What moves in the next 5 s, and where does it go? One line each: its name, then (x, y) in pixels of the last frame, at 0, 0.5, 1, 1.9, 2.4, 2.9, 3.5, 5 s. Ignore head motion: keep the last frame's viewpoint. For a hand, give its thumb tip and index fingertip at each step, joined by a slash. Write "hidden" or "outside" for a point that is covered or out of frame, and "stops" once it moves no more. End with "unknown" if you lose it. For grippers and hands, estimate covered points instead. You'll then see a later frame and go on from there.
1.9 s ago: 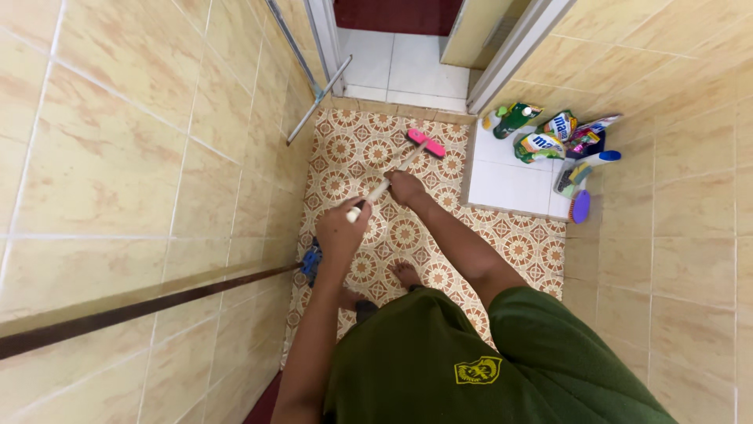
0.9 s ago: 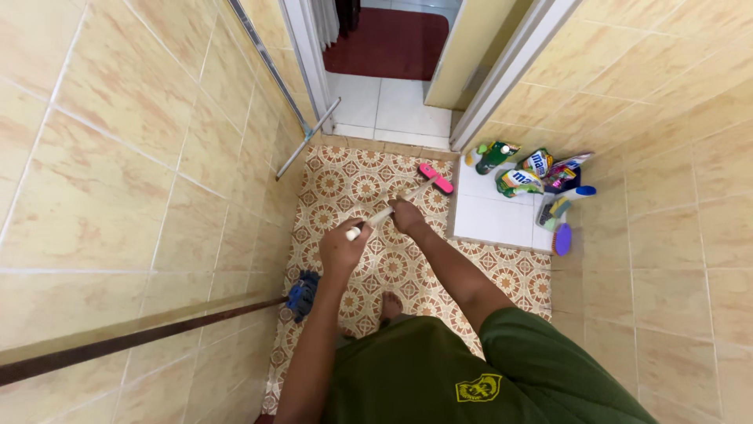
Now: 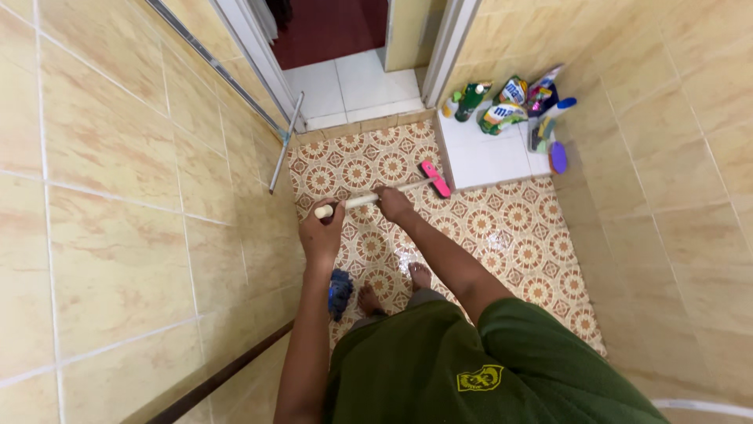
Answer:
pink scrub brush with long cream handle: (376, 197) (362, 214) (400, 226) (439, 214) (485, 216) (473, 201) (508, 203) (539, 216)
left hand: (342, 204)/(333, 202) (316, 202)/(310, 202) (359, 228)/(351, 224) (414, 209)/(408, 203) (470, 223)/(463, 216) (458, 194)/(451, 185) (489, 207)/(484, 202) (522, 207)/(518, 201)
right hand: (375, 203)/(373, 196) (360, 219)/(364, 215) (398, 230)/(400, 228) (431, 220)/(433, 215) (479, 220)/(476, 216) (456, 211)/(457, 207) (492, 210)/(492, 207) (520, 224)/(521, 218)

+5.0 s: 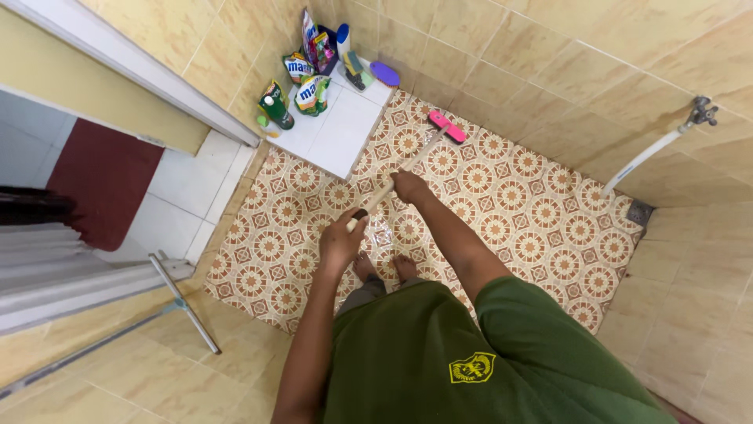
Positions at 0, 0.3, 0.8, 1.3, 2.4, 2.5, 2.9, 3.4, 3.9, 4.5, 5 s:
pink scrub brush with long cream handle: (394, 184) (389, 182) (377, 175) (424, 168) (482, 141) (492, 143) (492, 125) (512, 118) (543, 131) (527, 63) (541, 96)
left hand: (366, 218)/(361, 210) (360, 205)/(357, 200) (347, 175)/(341, 180) (394, 171)/(388, 172) (463, 114)/(457, 120) (474, 119)/(466, 123) (476, 91)/(472, 96) (503, 73)/(493, 77) (532, 104)/(524, 103) (546, 3)/(534, 6) (535, 66)/(534, 66)
right hand: (395, 188)/(392, 181) (391, 187)/(394, 175) (377, 180)/(382, 172) (421, 171)/(422, 162) (468, 146)/(470, 145) (477, 150)/(480, 145) (473, 133)/(474, 133) (491, 127)/(491, 130) (530, 139)/(530, 136) (504, 87)/(506, 83) (522, 119)/(527, 111)

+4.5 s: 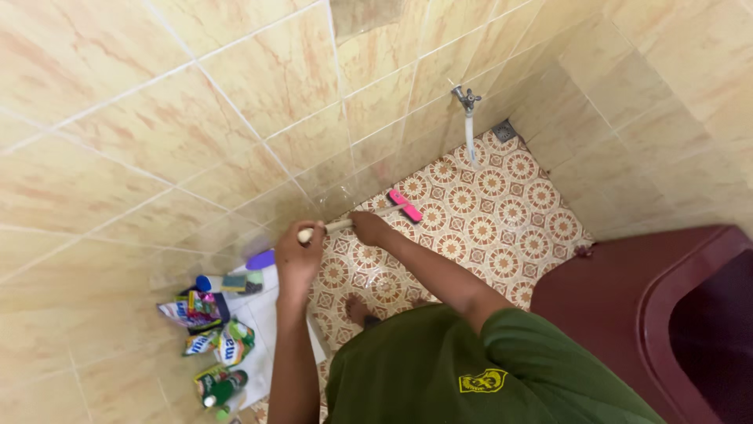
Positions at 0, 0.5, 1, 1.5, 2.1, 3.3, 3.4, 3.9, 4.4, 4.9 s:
pink scrub brush with long cream handle: (351, 223) (381, 215) (369, 202) (410, 197) (431, 175) (488, 150) (494, 150) (501, 141) (503, 138) (504, 134)
left hand: (321, 223)/(316, 226) (360, 236)/(357, 228) (346, 202)/(341, 192) (388, 206)/(384, 198) (416, 163)/(408, 155) (487, 143)/(480, 135) (492, 148)/(486, 139) (497, 141)/(493, 132) (502, 138)/(497, 129) (507, 134)/(501, 123)
right hand: (353, 227)/(350, 222) (386, 222)/(382, 211) (373, 210)/(371, 200) (411, 206)/(409, 200) (426, 188)/(425, 181) (477, 166)/(474, 164) (481, 165)/(477, 164) (488, 159)/(484, 153) (493, 154)/(488, 145) (491, 151)/(487, 142)

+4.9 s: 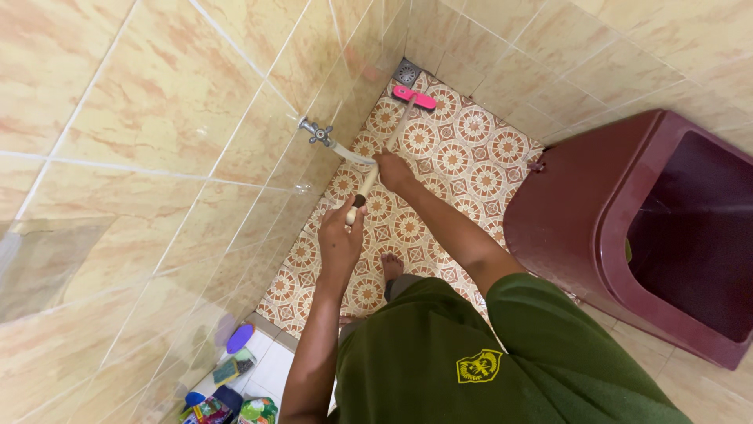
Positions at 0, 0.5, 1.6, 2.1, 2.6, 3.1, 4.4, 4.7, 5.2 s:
pink scrub brush with long cream handle: (376, 167) (381, 172) (387, 204) (375, 259) (379, 309) (356, 355) outside outside outside
left hand: (364, 210)/(353, 196) (373, 216)/(367, 204) (379, 248)/(367, 233) (338, 277)/(330, 268) (345, 345)/(340, 328) (310, 374)/(305, 359) outside outside outside
right hand: (382, 168)/(374, 158) (387, 172)/(381, 160) (391, 194)/(382, 181) (379, 238)/(379, 233) (385, 276)/(385, 272) (363, 314)/(367, 304) outside outside outside

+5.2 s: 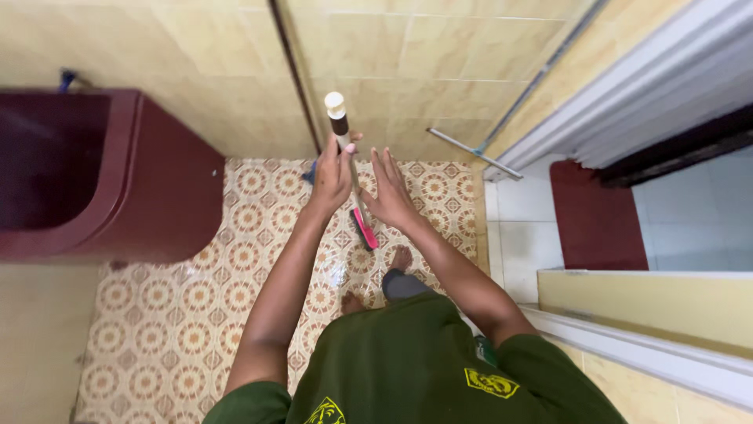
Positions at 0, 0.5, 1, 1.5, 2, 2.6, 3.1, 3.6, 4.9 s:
pink scrub brush with long cream handle: (352, 171) (428, 97) (428, 43) outside outside outside stops
metal floor squeegee with black grip: (541, 74) (541, 74) (541, 74) (541, 74) (541, 74) (541, 74) (541, 74) outside outside
left hand: (349, 146)/(352, 132) (442, 50)/(439, 20) outside outside outside outside outside outside outside
right hand: (360, 190)/(375, 146) (426, 110)/(441, 83) (433, 31)/(433, 14) outside outside (481, 42)/(516, 26) (517, 71)/(554, 65) (530, 62)/(560, 47) (560, 65)/(564, 66)

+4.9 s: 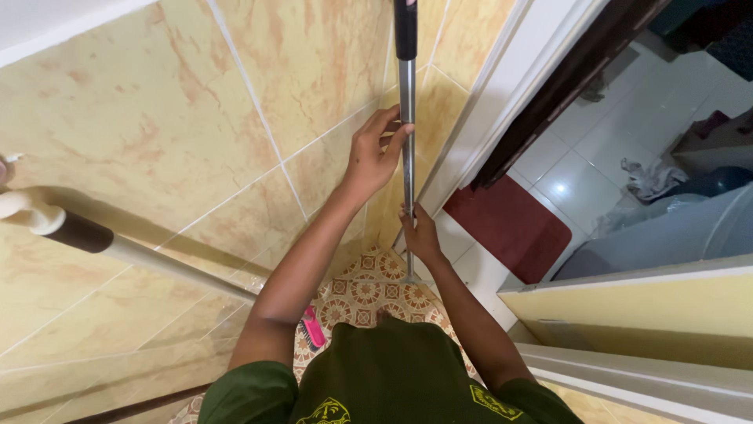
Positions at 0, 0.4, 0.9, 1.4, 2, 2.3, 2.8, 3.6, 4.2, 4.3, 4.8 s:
metal floor squeegee with black grip: (408, 165) (426, 175) (466, 215) (462, 305) outside outside outside outside outside outside outside
left hand: (408, 128)/(404, 107) (429, 134)/(423, 113) (494, 157)/(492, 135) (491, 269)/(488, 250) outside/(609, 401) outside outside outside outside outside outside
right hand: (401, 213)/(403, 206) (421, 222)/(423, 214) (443, 245)/(447, 235) (439, 322)/(443, 316) outside outside outside outside outside outside outside

